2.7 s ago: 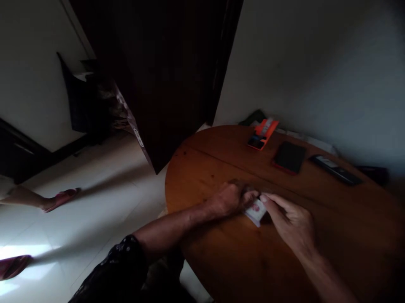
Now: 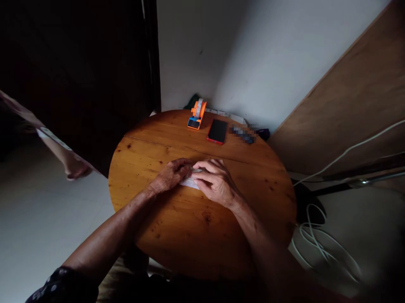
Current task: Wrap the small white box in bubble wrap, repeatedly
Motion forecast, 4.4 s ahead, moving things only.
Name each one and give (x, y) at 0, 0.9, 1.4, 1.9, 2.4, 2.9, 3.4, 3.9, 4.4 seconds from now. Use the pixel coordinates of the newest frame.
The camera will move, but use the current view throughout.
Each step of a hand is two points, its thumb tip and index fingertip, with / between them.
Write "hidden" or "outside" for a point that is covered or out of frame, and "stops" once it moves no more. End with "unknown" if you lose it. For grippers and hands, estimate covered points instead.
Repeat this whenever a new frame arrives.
bubble wrap sheet: (190, 181) (195, 183) (193, 184) (202, 180) (204, 182) (196, 178) (195, 184) (196, 181) (201, 173)
small white box with red logo: hidden (197, 180) (194, 180) (200, 187) (197, 190) (190, 191) stops
left hand: (189, 167)/(193, 164) (192, 170)/(192, 164) (188, 170)/(191, 167) (201, 186)/(197, 157) (204, 190)/(204, 161) (193, 166)/(195, 168) (194, 171)/(196, 170) (194, 169)/(194, 163) (194, 176)/(187, 173)
right hand: (197, 177)/(191, 179) (202, 187)/(196, 164) (200, 176)/(196, 180) (213, 157)/(209, 159) (219, 149)/(219, 155) (212, 158)/(213, 150) (208, 161)/(213, 150) (206, 170)/(212, 177) (212, 163)/(215, 171)

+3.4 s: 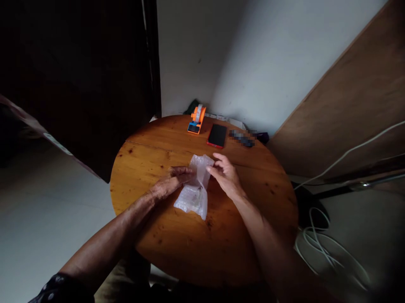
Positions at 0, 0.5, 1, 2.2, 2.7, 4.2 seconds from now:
bubble wrap sheet: (196, 189) (197, 185) (202, 177) (202, 172) (201, 173) (200, 190)
left hand: (195, 176)/(197, 175) (195, 173)/(194, 167) (195, 180)/(188, 177) (183, 168)/(183, 157) (178, 178)/(184, 160) (198, 220)/(205, 186)
right hand: (208, 165)/(213, 154) (206, 174)/(212, 182) (212, 167)/(215, 175) (221, 168)/(220, 173) (222, 169)/(221, 174) (223, 170)/(221, 169)

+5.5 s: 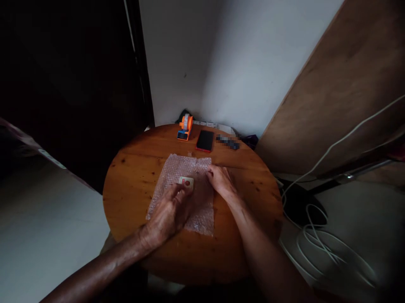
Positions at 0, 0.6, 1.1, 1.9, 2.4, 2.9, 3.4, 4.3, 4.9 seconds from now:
bubble wrap sheet: (188, 194) (184, 194) (183, 190) stops
small white box with red logo: (186, 183) (187, 183) (217, 169) (221, 168) (221, 168) (218, 165) (214, 161) (192, 179) (182, 183)
left hand: (188, 207)/(193, 194) (194, 212)/(183, 172) (193, 210)/(184, 176) (194, 208)/(185, 176) (188, 210)/(184, 182) (201, 218)/(201, 192) (202, 219)/(202, 192) (180, 206)/(180, 184) (184, 213)/(176, 177)
right hand: (209, 172)/(206, 174) (190, 191)/(183, 176) (215, 174)/(212, 164) (193, 179)/(189, 171) (194, 179)/(192, 174) (203, 170)/(199, 164) (211, 162)/(215, 153) (191, 184)/(189, 169) (184, 192)/(181, 174)

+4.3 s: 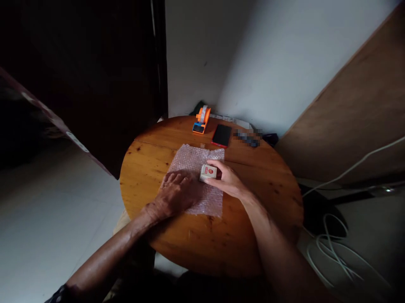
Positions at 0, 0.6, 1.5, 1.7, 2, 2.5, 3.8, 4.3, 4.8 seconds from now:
bubble wrap sheet: (196, 180) (197, 182) (197, 183) (197, 183) (197, 182) (197, 182) (196, 183) (200, 173) (204, 168)
small white box with red logo: (208, 173) (198, 176) (199, 177) (199, 177) (199, 176) (197, 176) (198, 177) (198, 177) hidden
left hand: (194, 199)/(195, 177) (198, 206)/(192, 170) (197, 207)/(190, 170) (198, 208)/(191, 169) (198, 206)/(191, 169) (191, 193)/(187, 170) (183, 205)/(182, 208) (183, 186)/(184, 193) (189, 166)/(190, 166)
right hand: (207, 179)/(205, 163) (199, 186)/(197, 167) (201, 186)/(196, 174) (201, 186)/(195, 173) (200, 185)/(195, 172) (202, 187)/(195, 169) (201, 183)/(197, 173) (205, 171)/(199, 168) (207, 178)/(209, 175)

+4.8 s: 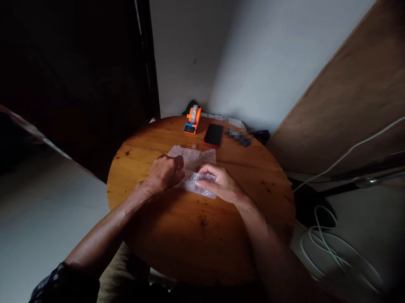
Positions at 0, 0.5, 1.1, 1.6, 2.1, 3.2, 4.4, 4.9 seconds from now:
bubble wrap sheet: (193, 171) (189, 170) (191, 173) (191, 174) (190, 166) (180, 168) (195, 173) (197, 175)
left hand: (178, 170)/(180, 169) (190, 176)/(184, 176) (190, 176)/(183, 178) (190, 178)/(186, 173) (188, 176)/(186, 173) (168, 177)/(166, 178) (188, 185)/(193, 181) (188, 187)/(194, 180)
right hand: (196, 182)/(198, 177) (197, 176)/(198, 178) (196, 177)/(200, 180) (200, 174)/(207, 178) (185, 189)/(185, 185) (184, 186)/(181, 183) (203, 176)/(196, 166) (208, 174)/(212, 168)

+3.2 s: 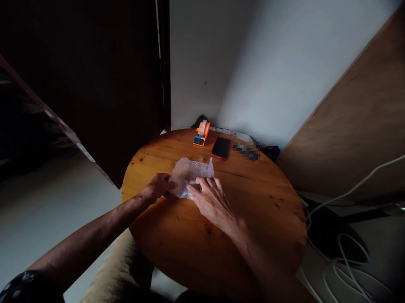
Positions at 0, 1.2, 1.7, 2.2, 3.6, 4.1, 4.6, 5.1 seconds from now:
bubble wrap sheet: (190, 177) (204, 182) (205, 185) (204, 185) (203, 180) (200, 179) stops
left hand: (178, 184)/(176, 185) (196, 193)/(202, 190) (197, 195)/(203, 188) (196, 194)/(202, 189) (199, 196)/(209, 190) (198, 196)/(204, 175) (196, 189)/(195, 184) (199, 191)/(194, 191)
right hand: (193, 194)/(190, 191) (211, 185)/(205, 176) (216, 184)/(220, 179) (213, 190)/(218, 196) (205, 181)/(207, 176) (203, 192)/(202, 170) (202, 196)/(198, 170) (205, 195)/(199, 169)

